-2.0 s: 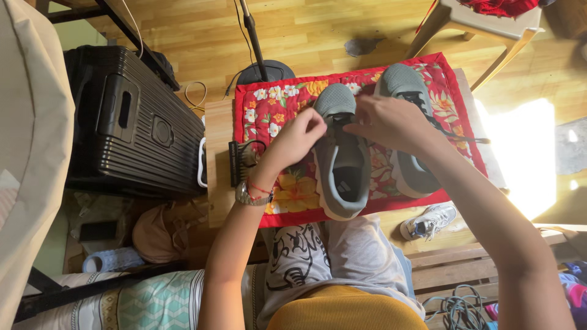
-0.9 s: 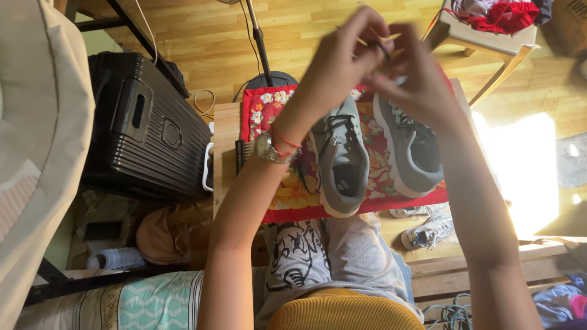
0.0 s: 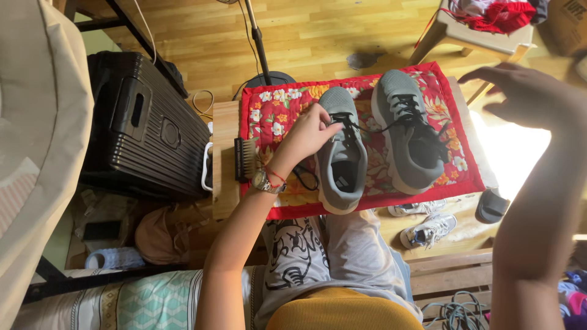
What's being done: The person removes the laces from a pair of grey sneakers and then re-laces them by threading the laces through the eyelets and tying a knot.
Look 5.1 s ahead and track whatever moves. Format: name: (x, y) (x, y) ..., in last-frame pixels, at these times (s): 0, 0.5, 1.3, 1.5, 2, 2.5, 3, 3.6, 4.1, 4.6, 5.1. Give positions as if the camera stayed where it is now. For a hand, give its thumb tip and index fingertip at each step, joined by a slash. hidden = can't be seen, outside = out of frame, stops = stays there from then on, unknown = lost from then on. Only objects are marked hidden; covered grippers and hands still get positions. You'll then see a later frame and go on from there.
black shoelace: (343, 121) (341, 116) (334, 114) (334, 118) (341, 120) (363, 105) (350, 104) (350, 106) (346, 112) (323, 122) (339, 135)
left hand: (337, 125)/(324, 120) (328, 115)/(324, 123) (232, 89)/(239, 102) (245, 90)/(237, 87) (342, 77)/(350, 68) (363, 126)/(344, 131) (345, 124)/(341, 115) (345, 123)/(343, 115) (341, 126)/(340, 120) (279, 98)/(267, 77) (349, 151)/(337, 107)
right hand: (487, 85)/(473, 61) (354, 122)/(361, 122) unknown

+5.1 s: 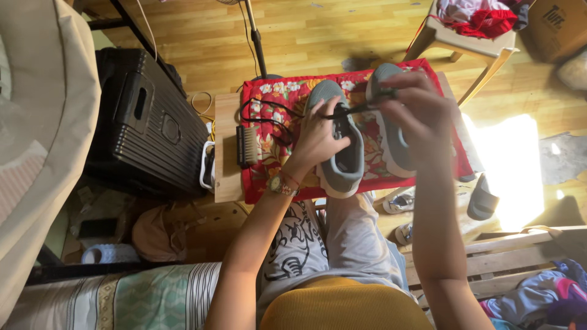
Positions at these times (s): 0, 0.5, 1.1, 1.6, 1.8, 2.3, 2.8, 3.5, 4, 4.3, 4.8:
black shoelace: (344, 112) (341, 114) (324, 103) (337, 103) (337, 107) (342, 108) (334, 101) (331, 109) (337, 95) (336, 94) (344, 110)
left hand: (349, 139)/(338, 96) (324, 115)/(312, 108) (331, 82)/(342, 87) (270, 38)/(279, 40) (275, 45)/(281, 41) (351, 153)/(326, 119) (339, 139)/(323, 111) (334, 140)/(321, 112) (340, 145)/(323, 101) (341, 142)/(324, 102) (335, 141)/(319, 109)
right hand: (383, 109)/(378, 101) (503, 115)/(488, 118) (327, 108)/(330, 85) (392, 136)/(390, 153) (418, 143)/(408, 154) (369, 82)/(368, 85) (338, 102)/(338, 95) (327, 105)/(323, 97) (343, 114)/(341, 105) (338, 116)/(337, 108) (384, 121)/(385, 109)

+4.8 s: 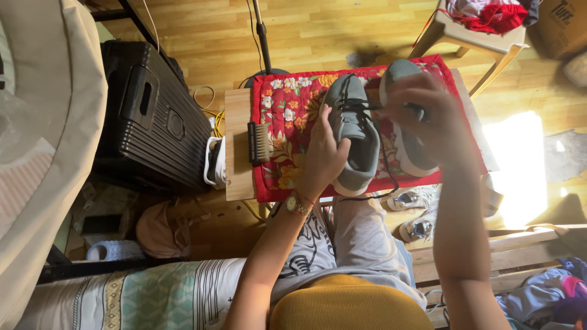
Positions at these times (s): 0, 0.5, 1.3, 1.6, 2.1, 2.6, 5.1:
black shoelace: (354, 106) (359, 118) (344, 104) (356, 108) (359, 121) (355, 111) (348, 102)
left hand: (343, 138)/(326, 105) (350, 138)/(345, 101) (341, 128)/(331, 107) (345, 124)/(347, 110) (349, 111)/(352, 104) (350, 115)/(350, 107) (293, 71)/(277, 58)
right hand: (396, 117)/(397, 105) (495, 98)/(481, 101) (351, 120)/(351, 115) (367, 109)/(374, 107) (360, 120)/(364, 124) (359, 116)/(363, 125) (577, 16)/(577, 0)

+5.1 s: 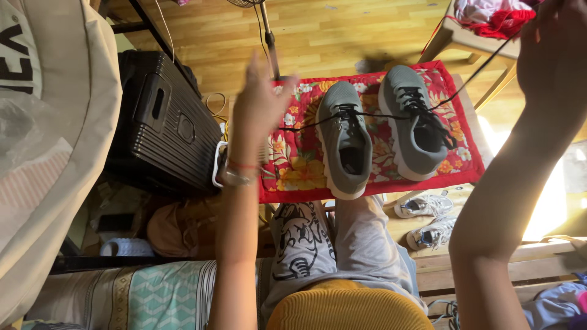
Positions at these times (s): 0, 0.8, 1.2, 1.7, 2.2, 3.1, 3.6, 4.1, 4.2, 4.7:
black shoelace: (347, 114) (348, 115) (348, 115) (350, 113) (349, 109) (348, 122) (344, 121) (346, 116) (347, 117) (332, 113)
left hand: (292, 84)/(278, 72) (352, 142)/(347, 131) (352, 141)/(345, 131) (347, 135)/(347, 127) (264, 84)/(262, 77) (338, 140)/(332, 117) (336, 135)/(323, 119) (335, 129)/(331, 134) (337, 134)/(331, 138) (329, 82)/(339, 84)
right hand: (564, 35)/(563, 20) (364, 127)/(363, 114) (365, 125)/(364, 113) (358, 126)/(366, 108) (366, 132)/(371, 107) (366, 124)/(367, 123) (438, 106)/(438, 101) (519, 111)/(526, 108) (457, 108)/(457, 104) (344, 117)/(330, 118)

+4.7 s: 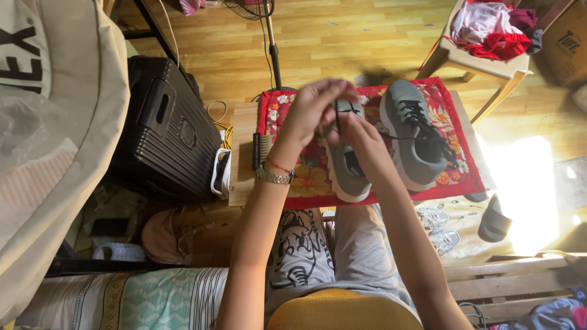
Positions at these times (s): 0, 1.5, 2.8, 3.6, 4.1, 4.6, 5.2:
grey sneaker: (347, 151) (353, 143) (350, 145) (352, 143) (353, 145) (350, 135) (352, 105)
black shoelace: (339, 115) (339, 119) (352, 123) (355, 123) (360, 127) (353, 119) (358, 104)
left hand: (337, 84)/(347, 86) (346, 150)/(336, 128) (342, 141)/(335, 117) (347, 126)/(346, 122) (350, 116)/(350, 111) (338, 149)/(347, 142) (345, 147)/(337, 107)
right hand: (351, 119)/(336, 119) (340, 122)/(342, 112) (480, 109)/(491, 89) (364, 132)/(373, 132) (373, 158)/(372, 154) (406, 135)/(402, 132) (374, 133)/(377, 107)

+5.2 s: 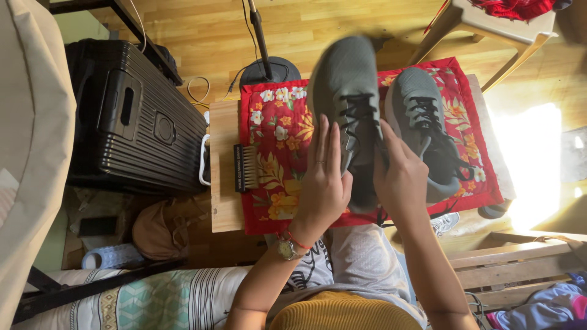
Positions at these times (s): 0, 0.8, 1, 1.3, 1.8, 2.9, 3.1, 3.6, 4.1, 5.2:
grey sneaker: (350, 124) (345, 154) (349, 158) (351, 159) (353, 161) (347, 169) (347, 169) (347, 169) (347, 169) (348, 159)
black shoelace: (358, 117) (344, 126) (339, 124) (339, 123) (346, 129) (343, 131) (342, 123) (365, 154) (354, 143) (353, 131)
left hand: (343, 171)/(333, 127) (336, 165)/(328, 129) (341, 163)/(330, 131) (340, 165)/(334, 151) (339, 153)/(341, 132) (316, 107)/(330, 103) (271, 103)/(285, 102) (368, 130)/(364, 128) (351, 133)/(347, 139) (347, 136)/(344, 128)
right hand: (379, 152)/(382, 122) (348, 145)/(353, 134) (352, 127)/(360, 118) (351, 138)/(361, 122) (357, 124)/(369, 130) (368, 134)/(360, 148) (416, 118)/(418, 140) (384, 120)/(387, 107) (364, 161)/(379, 139) (365, 158)/(360, 141)

